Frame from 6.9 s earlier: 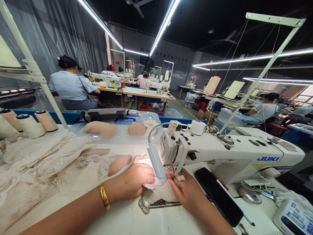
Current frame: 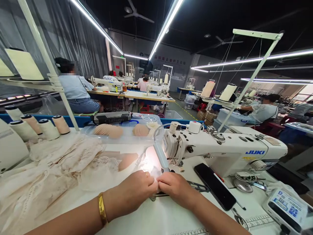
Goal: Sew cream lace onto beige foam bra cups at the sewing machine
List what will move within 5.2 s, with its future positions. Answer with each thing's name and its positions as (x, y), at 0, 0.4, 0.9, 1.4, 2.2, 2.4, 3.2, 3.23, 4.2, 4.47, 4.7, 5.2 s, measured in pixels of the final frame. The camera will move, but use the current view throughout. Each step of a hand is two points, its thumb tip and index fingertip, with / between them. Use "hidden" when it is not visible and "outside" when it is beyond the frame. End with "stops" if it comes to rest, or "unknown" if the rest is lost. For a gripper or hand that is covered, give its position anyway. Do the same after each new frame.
sheer cream lace piece: (154, 181) (155, 182) (158, 184) (158, 184) (160, 182) (160, 182) (132, 165) (132, 165) (140, 214) (142, 211) (143, 209) (145, 208)
beige foam bra cup: (151, 187) (153, 186) (156, 188) (156, 188) (158, 178) (158, 177) (149, 167) (149, 168) (146, 220) (146, 220) (148, 218) (148, 218)
left hand: (143, 190)/(145, 195) (141, 186)/(145, 191) (152, 186)/(153, 192) (154, 186)/(154, 193) (158, 176)/(159, 180) (158, 174)/(159, 178) (150, 170)/(155, 172) (149, 170)/(154, 172) (139, 199)/(148, 199) (141, 195)/(147, 198) (143, 194)/(148, 197) (150, 194)/(155, 197)
right hand: (160, 185)/(159, 191) (163, 183)/(158, 189) (168, 187)/(161, 192) (169, 190)/(163, 196) (169, 180)/(161, 178) (170, 180)/(161, 176) (167, 180)/(163, 182) (166, 180)/(163, 183) (160, 217)/(163, 186) (161, 210)/(163, 188) stops

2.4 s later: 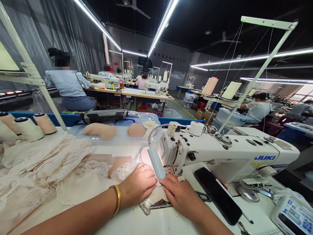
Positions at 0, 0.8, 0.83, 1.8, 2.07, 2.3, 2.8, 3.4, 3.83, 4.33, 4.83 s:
sheer cream lace piece: (156, 191) (125, 171) (124, 171) outside (131, 233) (134, 230) (135, 229) (147, 222) (151, 218) (152, 218) (158, 209)
beige foam bra cup: (154, 184) (144, 173) (143, 174) outside outside outside outside (154, 207) (157, 200) (157, 198) (156, 189)
left hand: (154, 181)/(154, 186) (145, 176)/(150, 179) (143, 176)/(149, 179) (127, 222)/(139, 218) (130, 215)/(139, 215) (133, 213)/(140, 215) (140, 216)/(148, 215) (147, 226)/(143, 230) (153, 220)/(149, 223) (154, 217)/(149, 219) (154, 198)/(145, 201)
right hand: (167, 187)/(158, 182) (164, 188)/(159, 190) (163, 188)/(159, 192) outside/(159, 197) (156, 233)/(159, 198) (156, 230)/(158, 200) (157, 233)/(159, 200) (162, 190)/(159, 197) (170, 187)/(160, 190) (171, 186)/(161, 189) (174, 185)/(163, 186)

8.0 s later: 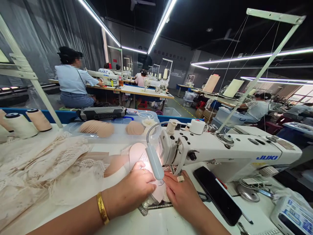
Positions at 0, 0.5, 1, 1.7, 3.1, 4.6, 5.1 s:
sheer cream lace piece: (154, 183) (154, 183) (155, 183) (155, 182) (138, 170) (122, 210) hidden
left hand: (148, 184)/(146, 193) (149, 185)/(147, 193) (148, 185)/(147, 195) (148, 184)/(149, 189) (127, 172)/(133, 170) outside (22, 233)/(34, 220)
right hand: (169, 183)/(159, 177) (171, 181)/(164, 177) (172, 179)/(165, 178) (171, 187)/(163, 187) (168, 187)/(160, 186) (143, 225)/(133, 232) unknown

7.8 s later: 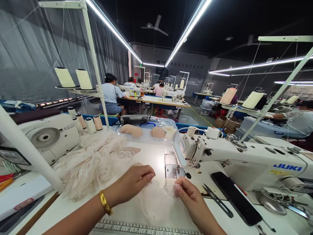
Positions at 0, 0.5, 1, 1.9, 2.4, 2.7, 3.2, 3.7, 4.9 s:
sheer cream lace piece: (157, 201) (159, 197) (161, 196) (168, 173) (168, 174) (172, 180) (172, 181) (173, 182) (175, 180)
beige foam bra cup: hidden (153, 162) (154, 159) (166, 167) (164, 175) (171, 177) (172, 178) (174, 178) (173, 173)
left hand: (150, 176)/(150, 182) (148, 162)/(149, 162) (154, 154)/(152, 160) (154, 168)/(155, 171) (159, 166)/(159, 172) (165, 176)/(165, 183) (167, 177)/(167, 181) (172, 174)/(170, 178) (177, 170)/(177, 173)
right hand: (174, 182)/(176, 193) (179, 176)/(175, 185) (178, 176)/(175, 184) (182, 178)/(175, 177) (178, 178)/(174, 185) (179, 179)/(175, 182) (184, 182)/(177, 182) (184, 181)/(176, 181) (185, 180)/(178, 177)

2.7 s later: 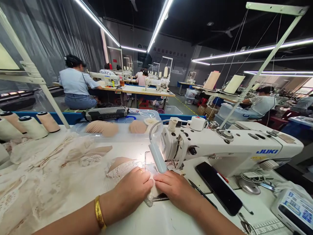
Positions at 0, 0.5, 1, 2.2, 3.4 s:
beige foam bra cup: (151, 185) (153, 185) (154, 185) (154, 178) (150, 182)
left hand: (143, 185)/(144, 194) (147, 185)/(147, 191) (152, 182)/(150, 187) (158, 175)/(158, 178) (142, 180)/(152, 182)
right hand: (161, 184)/(156, 190) (166, 187)/(158, 189) (166, 186)/(158, 187) (168, 183)/(159, 181) (156, 185)/(157, 177)

